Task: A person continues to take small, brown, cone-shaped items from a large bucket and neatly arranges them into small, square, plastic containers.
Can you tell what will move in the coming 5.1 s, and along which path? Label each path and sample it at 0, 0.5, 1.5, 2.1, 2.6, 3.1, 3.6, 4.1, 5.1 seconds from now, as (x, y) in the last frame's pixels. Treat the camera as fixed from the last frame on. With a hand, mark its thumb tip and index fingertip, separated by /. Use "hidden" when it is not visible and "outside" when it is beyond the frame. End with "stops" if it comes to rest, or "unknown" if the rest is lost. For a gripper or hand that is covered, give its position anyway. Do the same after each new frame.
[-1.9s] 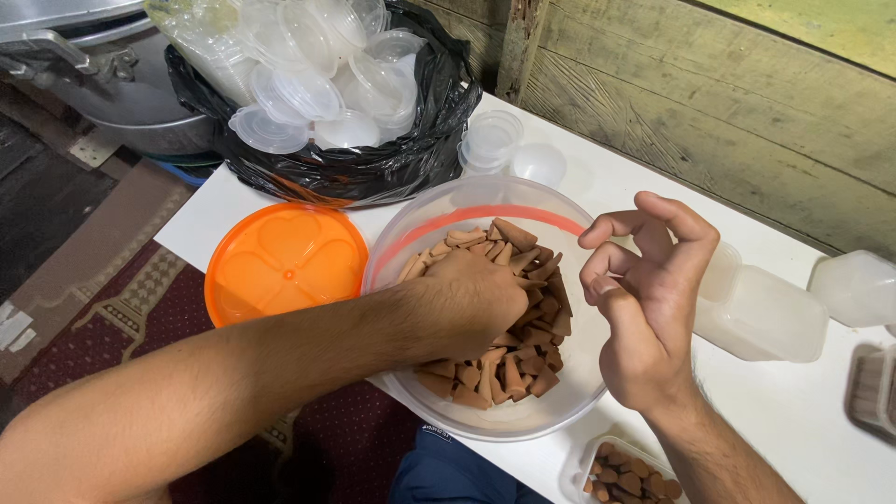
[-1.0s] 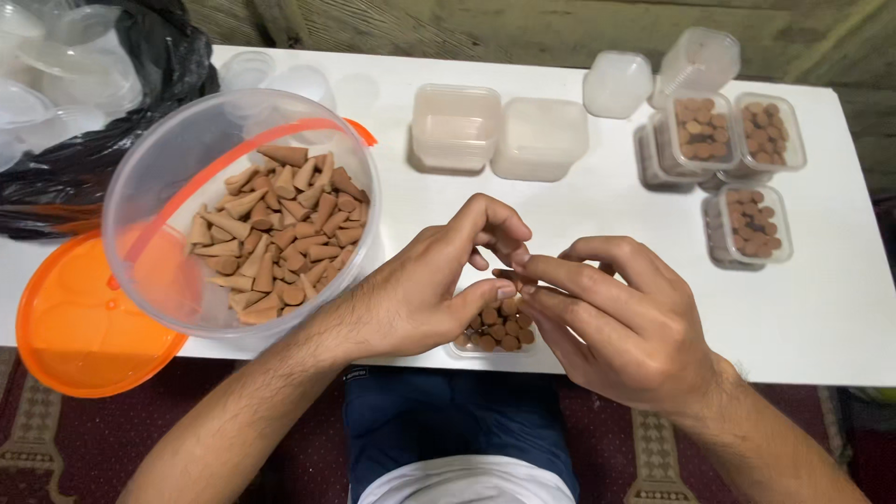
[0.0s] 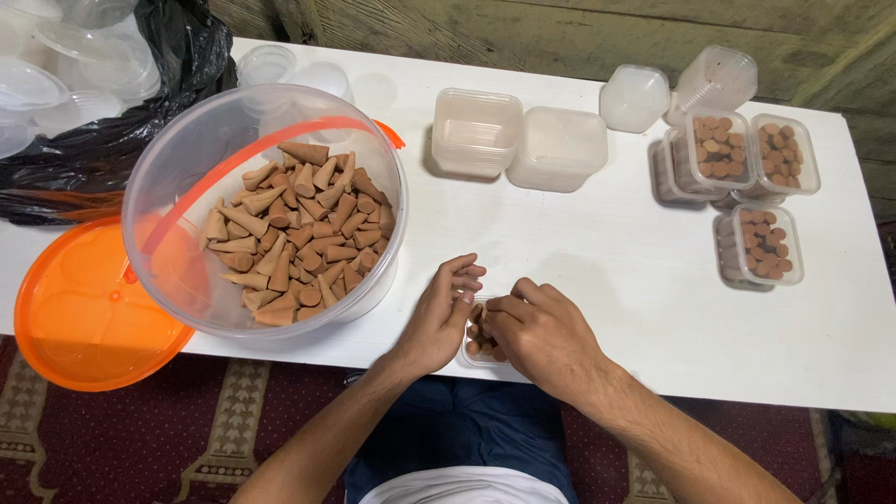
left hand: (464, 296)/(473, 258) (468, 304)/(472, 259) (451, 357)/(467, 314) (204, 206)/(220, 184) (252, 216)/(250, 188) (240, 214)/(244, 185) (249, 232)/(270, 202) (260, 254)/(280, 243) (238, 264)/(257, 251)
right hand: (495, 324)/(494, 321) (492, 325)/(496, 323) (491, 291)/(487, 272) (302, 186)/(277, 166) (305, 191)/(278, 164) (308, 191)/(282, 167) (305, 198)/(295, 180) (306, 201)/(290, 182) (302, 195)/(295, 177)

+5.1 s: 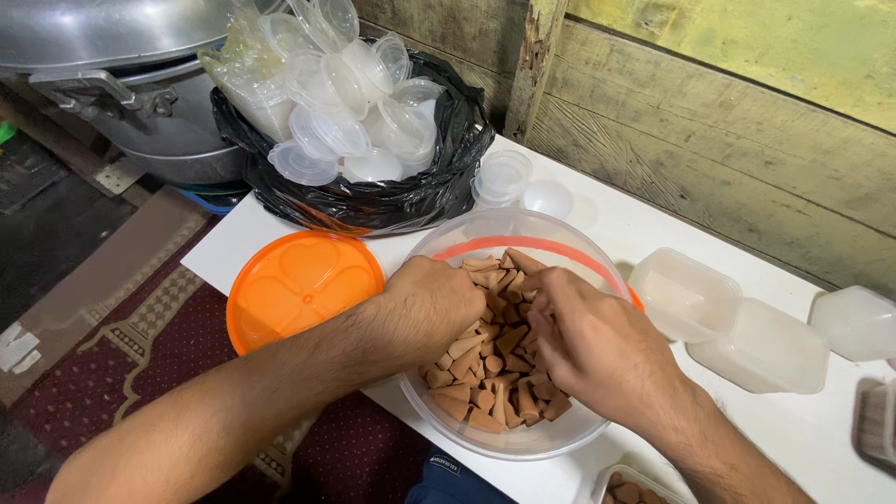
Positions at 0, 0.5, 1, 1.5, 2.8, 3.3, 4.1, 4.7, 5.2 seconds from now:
left hand: (435, 333)/(451, 326) (448, 303)/(457, 303) (465, 293)/(480, 283) (463, 252)/(472, 243) (449, 316)/(458, 314) (443, 311)/(445, 321) (468, 333)/(479, 319) (443, 342)/(450, 336) (438, 372)/(456, 358)
right hand: (539, 318)/(536, 296) (506, 341)/(507, 342) (538, 337)/(530, 329) (454, 358)/(474, 359) (558, 276)/(540, 255) (552, 272)/(538, 258) (556, 264)/(543, 258) (552, 269)/(537, 258) (549, 272)/(537, 263)

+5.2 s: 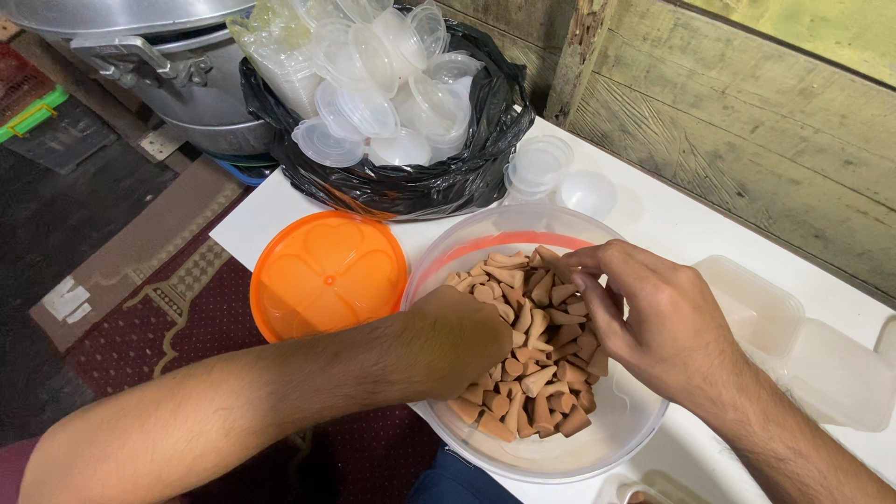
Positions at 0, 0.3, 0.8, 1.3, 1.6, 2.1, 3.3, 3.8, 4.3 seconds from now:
small brown cone: hidden hidden (566, 381) outside outside outside outside outside outside
left hand: (452, 373)/(472, 358) (453, 369)/(478, 344) (570, 373)/(546, 330) outside outside outside/(671, 466) outside/(672, 478) stops
right hand: (580, 281)/(568, 269) (587, 281)/(568, 267) (638, 390)/(627, 344) outside outside outside outside outside outside

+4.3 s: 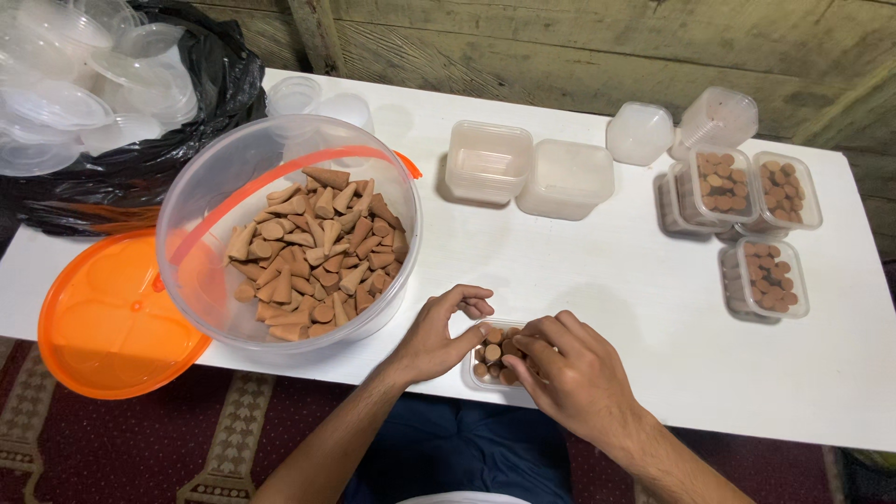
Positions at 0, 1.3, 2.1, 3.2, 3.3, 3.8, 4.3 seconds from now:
small brown cone: hidden hidden hidden (545, 300) (550, 309) (518, 357) (493, 352)
left hand: (488, 327)/(491, 298) (269, 212)/(271, 208) (289, 217)/(284, 218) (513, 298)/(514, 303) (520, 311)/(521, 313) (485, 335)/(491, 302) (483, 347)/(490, 303)
right hand: (506, 355)/(521, 348) (324, 174)/(291, 149) (326, 174)/(299, 159) (565, 321)/(557, 290) (569, 329)/(560, 302) (529, 370)/(523, 356) (509, 369)/(503, 364)

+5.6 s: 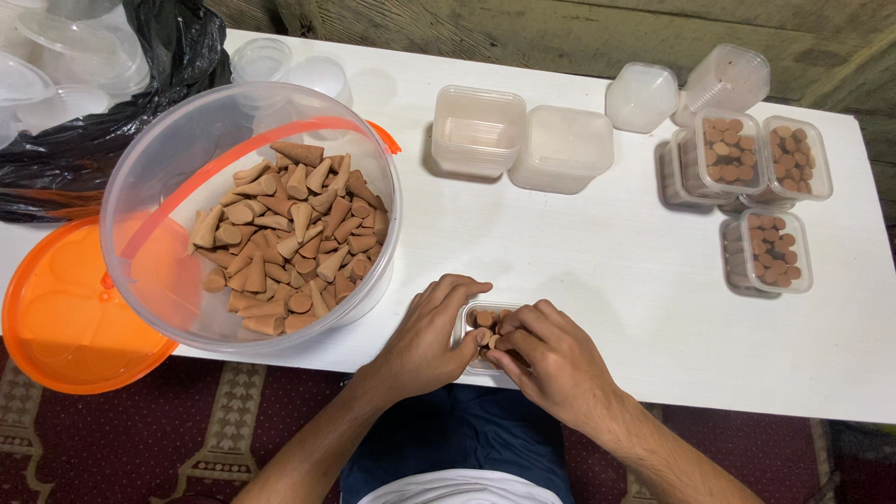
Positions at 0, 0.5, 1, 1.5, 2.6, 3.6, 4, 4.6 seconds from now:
left hand: (472, 333)/(488, 287) (474, 334)/(491, 290) (477, 338)/(491, 292) (476, 333)/(490, 288) (481, 333)/(483, 287) (168, 205)/(177, 172) (210, 210)/(223, 188) (273, 201)/(311, 180)
right hand: (488, 354)/(497, 347) (501, 350)/(493, 343) (526, 350)/(505, 346) (525, 350)/(504, 348) (531, 349)/(501, 342) (337, 182)/(305, 187) (294, 171)/(245, 166) (301, 179)/(260, 176)

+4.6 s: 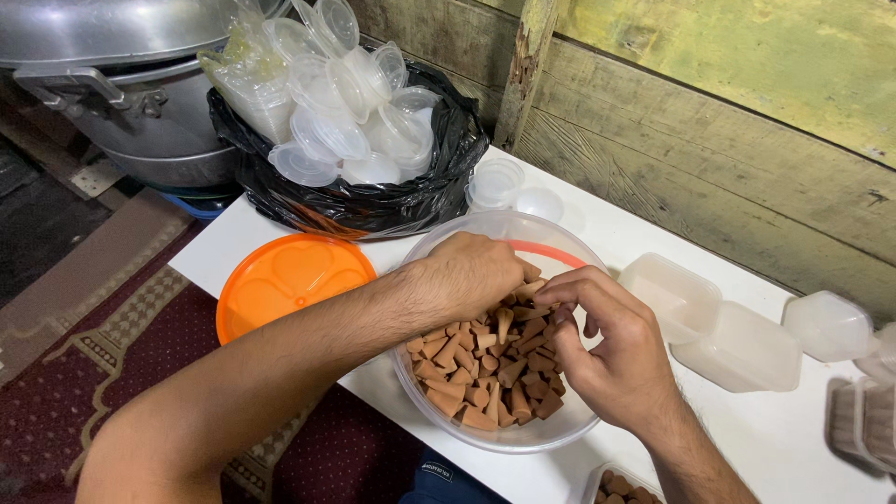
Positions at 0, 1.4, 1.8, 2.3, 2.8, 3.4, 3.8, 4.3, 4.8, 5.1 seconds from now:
small brown cone: hidden hidden (639, 469) outside outside outside outside outside outside outside
left hand: (486, 298)/(522, 293) (501, 312)/(509, 310) (631, 473)/(628, 456) outside (614, 492)/(645, 492) (615, 496)/(634, 490) outside/(643, 473) outside/(641, 474) outside/(637, 470) (610, 503)/(633, 460)
right hand: (567, 318)/(538, 304) (610, 320)/(605, 276) (704, 459)/(690, 425) outside outside outside outside outside outside outside

